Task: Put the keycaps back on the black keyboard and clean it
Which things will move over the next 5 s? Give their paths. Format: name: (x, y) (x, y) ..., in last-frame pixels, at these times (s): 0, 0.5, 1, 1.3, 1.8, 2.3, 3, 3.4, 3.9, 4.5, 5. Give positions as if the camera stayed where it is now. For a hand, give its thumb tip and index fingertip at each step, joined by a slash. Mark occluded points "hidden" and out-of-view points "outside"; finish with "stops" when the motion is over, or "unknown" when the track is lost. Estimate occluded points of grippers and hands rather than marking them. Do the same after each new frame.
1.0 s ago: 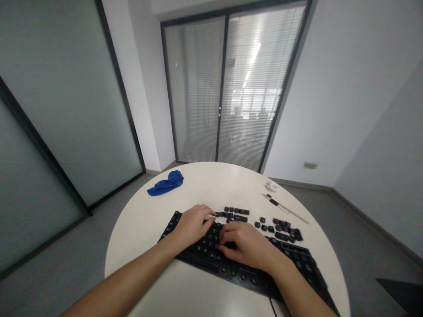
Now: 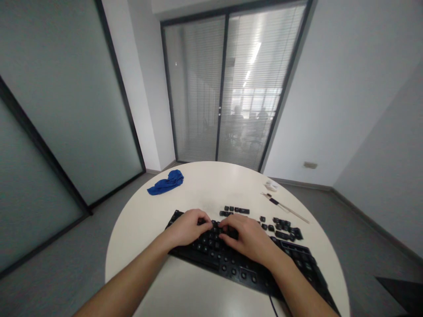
small black keycap: (213, 225) (212, 242) (210, 247) (210, 248) (211, 250) (212, 251) (215, 252) hidden hidden hidden hidden
left hand: (211, 224)/(213, 228) (211, 243)/(211, 244) (200, 234)/(206, 227) (200, 237)/(206, 227) (201, 243)/(208, 226) (202, 247)/(209, 226) (211, 249)/(212, 222) (211, 249)/(211, 218) (212, 246)/(211, 217) (223, 218)/(223, 210) (222, 218)/(223, 216)
right hand: (223, 236)/(220, 229) (216, 249)/(210, 243) (213, 257)/(208, 249) (213, 256)/(209, 253) (216, 254)/(211, 257) (216, 257)/(209, 254) (219, 255)/(216, 257) (218, 254)/(218, 255) (221, 254)/(218, 254) (235, 227)/(234, 230) (234, 226)/(232, 229)

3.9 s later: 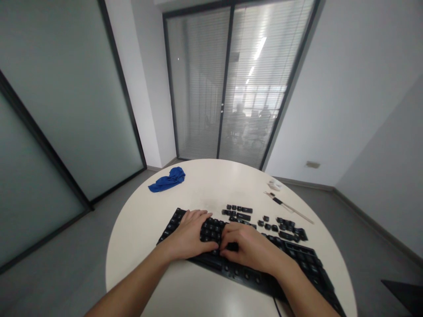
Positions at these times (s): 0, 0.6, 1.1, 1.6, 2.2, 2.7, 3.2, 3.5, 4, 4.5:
small black keycap: (224, 211) (225, 212) (223, 215) (222, 252) (225, 254) (224, 254) (225, 252) (222, 255) hidden hidden
left hand: (214, 245)/(213, 216) (225, 216)/(225, 209) (225, 218)/(226, 215) (224, 259)/(226, 254) (224, 259)/(227, 256) (222, 258)/(225, 256) (222, 259)/(224, 254) (221, 261)/(220, 248) (217, 271)/(223, 234) (216, 272)/(223, 234)
right hand: (224, 254)/(221, 254) (238, 227)/(237, 230) (238, 226)/(235, 228) (236, 226)/(234, 229) (234, 228)/(233, 230) (232, 234)/(230, 236) (232, 247)/(229, 246) (228, 258)/(220, 257) (232, 259)/(221, 256) (232, 259)/(222, 258)

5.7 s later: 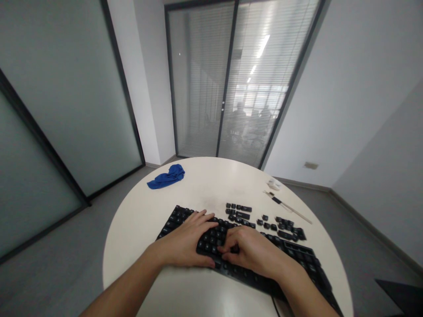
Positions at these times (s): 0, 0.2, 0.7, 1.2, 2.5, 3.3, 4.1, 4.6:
small black keycap: (229, 205) (229, 205) (229, 205) (229, 205) (226, 240) (225, 248) (225, 248) hidden
left hand: (212, 270)/(219, 225) (212, 270)/(218, 225) (220, 239)/(219, 217) (217, 205)/(213, 207) (215, 207)/(211, 211) (215, 207)/(211, 211) (215, 207)/(211, 212) (221, 210)/(220, 206)
right hand: (227, 256)/(222, 259) (229, 255)/(223, 259) (253, 215)/(249, 214) (241, 206)/(237, 204) (232, 245)/(224, 240) (229, 251)/(221, 249) (230, 249)/(224, 252) (229, 254)/(224, 253)

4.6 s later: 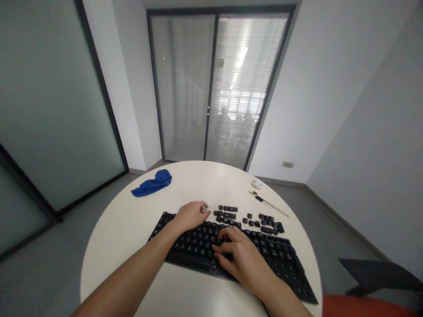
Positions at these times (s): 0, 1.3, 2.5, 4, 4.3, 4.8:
small black keycap: (216, 213) (223, 237) (217, 256) (220, 255) (220, 256) (216, 257)
left hand: (208, 212)/(208, 209) (224, 237)/(224, 238) (208, 239)/(212, 223) stops
right hand: (217, 254)/(212, 255) (226, 243)/(224, 238) (220, 260)/(216, 258) (227, 258)/(222, 258) (226, 259)/(219, 256) (221, 261)/(213, 260)

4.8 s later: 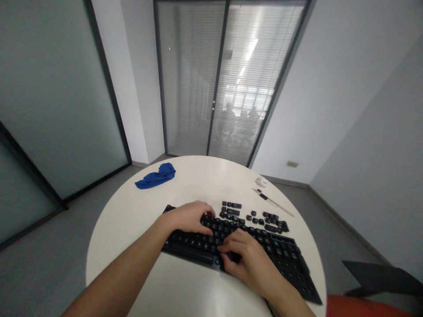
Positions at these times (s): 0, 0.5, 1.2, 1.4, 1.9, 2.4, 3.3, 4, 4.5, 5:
small black keycap: (222, 215) (222, 215) (222, 215) (222, 215) (222, 215) (224, 215) (227, 223) (219, 261) stops
left hand: (211, 235)/(215, 219) (212, 234)/(216, 219) (211, 235)/(216, 219) (213, 234)/(216, 219) (224, 213)/(221, 211) (224, 216)/(220, 216) (229, 225)/(226, 227) (211, 222)/(209, 218) stops
right hand: (226, 256)/(217, 254) (224, 256)/(216, 252) (220, 253)/(220, 264) (221, 254)/(218, 257) (224, 257)/(227, 265) (224, 257)/(225, 262) (232, 234)/(229, 228) (223, 267)/(222, 261) (220, 267)/(221, 267) (220, 268)/(222, 270)

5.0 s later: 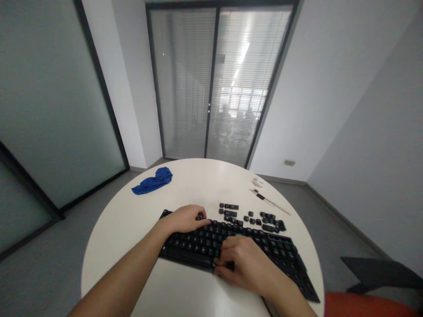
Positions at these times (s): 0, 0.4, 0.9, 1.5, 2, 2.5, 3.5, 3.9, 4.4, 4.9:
small black keycap: (221, 205) (221, 205) (219, 204) (221, 212) (222, 245) (221, 246) (221, 246) hidden hidden hidden
right hand: (217, 271)/(219, 273) (226, 213)/(222, 215) (224, 205)/(219, 204) (225, 214)/(219, 210) (228, 250)/(219, 243) (227, 249)/(219, 244) (225, 247)/(219, 252) (225, 247)/(222, 255) (232, 208)/(228, 209) (227, 204)/(223, 203)

